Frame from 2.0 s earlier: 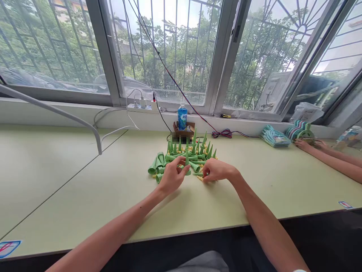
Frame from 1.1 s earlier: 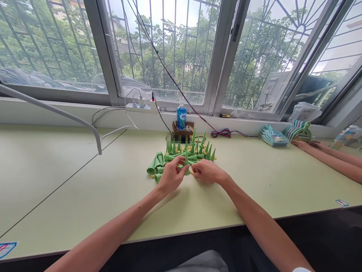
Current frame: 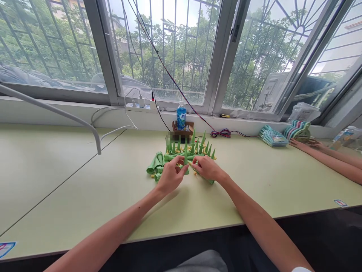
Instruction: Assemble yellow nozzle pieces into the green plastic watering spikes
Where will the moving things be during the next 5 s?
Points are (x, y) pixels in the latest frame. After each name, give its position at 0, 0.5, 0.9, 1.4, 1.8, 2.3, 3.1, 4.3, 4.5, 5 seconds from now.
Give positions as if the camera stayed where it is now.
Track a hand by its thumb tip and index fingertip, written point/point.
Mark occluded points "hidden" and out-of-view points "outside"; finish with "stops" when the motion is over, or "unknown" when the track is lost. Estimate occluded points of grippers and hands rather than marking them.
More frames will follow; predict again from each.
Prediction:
green plastic watering spike: (186, 162) (187, 162) (186, 163) (188, 165) (184, 163) (179, 160) stops
green plastic watering spike: (208, 179) (205, 177) (202, 175) (196, 173) (194, 171) stops
left hand: (189, 165)/(186, 162) (189, 165)/(186, 162) (189, 166)/(186, 163) (190, 170)/(190, 167) (189, 166)/(186, 165) (183, 159)/(180, 158) stops
right hand: (193, 165)/(195, 167) (198, 165)/(198, 167) (198, 163)/(197, 165) (194, 161)/(194, 162) (193, 159)/(193, 161) (189, 163)/(191, 165) (188, 165)/(189, 166) (187, 164)/(186, 164) (187, 164)/(185, 164) (186, 164)/(187, 167)

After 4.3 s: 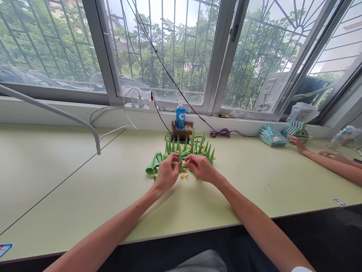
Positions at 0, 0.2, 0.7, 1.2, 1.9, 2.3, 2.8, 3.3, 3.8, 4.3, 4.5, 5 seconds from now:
green plastic watering spike: (180, 159) (180, 158) (180, 158) (181, 159) (181, 161) (182, 159) (183, 161) (184, 164) (184, 165) (184, 163) (184, 162) (184, 160)

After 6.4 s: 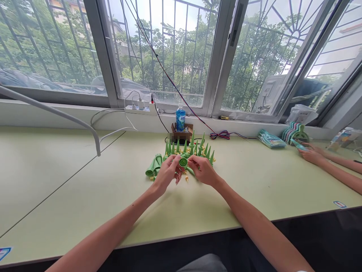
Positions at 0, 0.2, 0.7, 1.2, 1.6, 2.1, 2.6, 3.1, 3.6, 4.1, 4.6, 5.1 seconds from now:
green plastic watering spike: (183, 162) (184, 162) (184, 162) (184, 159) (185, 158) (184, 159) (186, 163) (188, 168) (186, 168) (185, 163) stops
left hand: (182, 156)/(182, 162) (183, 157)/(183, 160) (183, 160)/(183, 155) (186, 164)/(184, 156) (187, 164)/(186, 157) (183, 157)/(180, 170) (185, 158)/(183, 174) (187, 163)/(185, 169) (187, 165)/(186, 167) (186, 166)/(184, 169) (186, 166)/(183, 168) (186, 165)/(186, 164)

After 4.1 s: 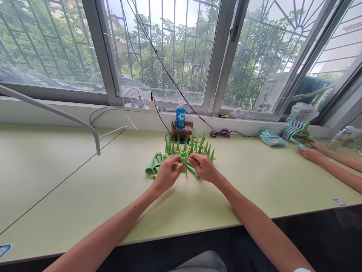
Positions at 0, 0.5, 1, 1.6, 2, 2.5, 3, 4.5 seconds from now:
left hand: (185, 165)/(184, 167) (185, 164)/(182, 167) (185, 163)/(186, 162) (180, 153)/(179, 168) (184, 155)/(182, 167) (185, 159)/(185, 157) (186, 160)/(185, 156) (184, 155)/(183, 174)

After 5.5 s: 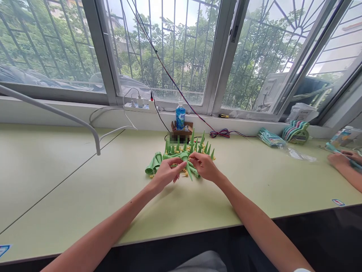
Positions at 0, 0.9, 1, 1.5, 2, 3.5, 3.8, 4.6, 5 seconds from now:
green plastic watering spike: (188, 168) (186, 163) (185, 162) (184, 159) (184, 159) (184, 163) stops
left hand: (188, 163)/(185, 168) (188, 165)/(185, 161) (187, 165)/(185, 161) (185, 164)/(185, 160) (184, 165)/(184, 159) (179, 165)/(184, 163) (178, 166)/(184, 162) (182, 154)/(180, 171) (185, 158)/(183, 170)

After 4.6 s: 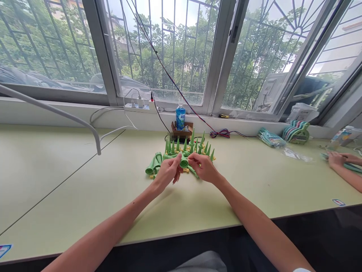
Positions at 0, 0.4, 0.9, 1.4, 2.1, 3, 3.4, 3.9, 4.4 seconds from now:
green plastic watering spike: (184, 162) (185, 162) (184, 160) (184, 157) (184, 158) (186, 156) (186, 160) (187, 164) (188, 168)
left hand: (182, 154)/(180, 172) (185, 158)/(183, 170) (187, 159)/(184, 167) (187, 161)/(186, 159) (187, 164)/(187, 160) (181, 155)/(180, 165) (183, 156)/(183, 176) (185, 159)/(184, 172) (188, 162)/(184, 168)

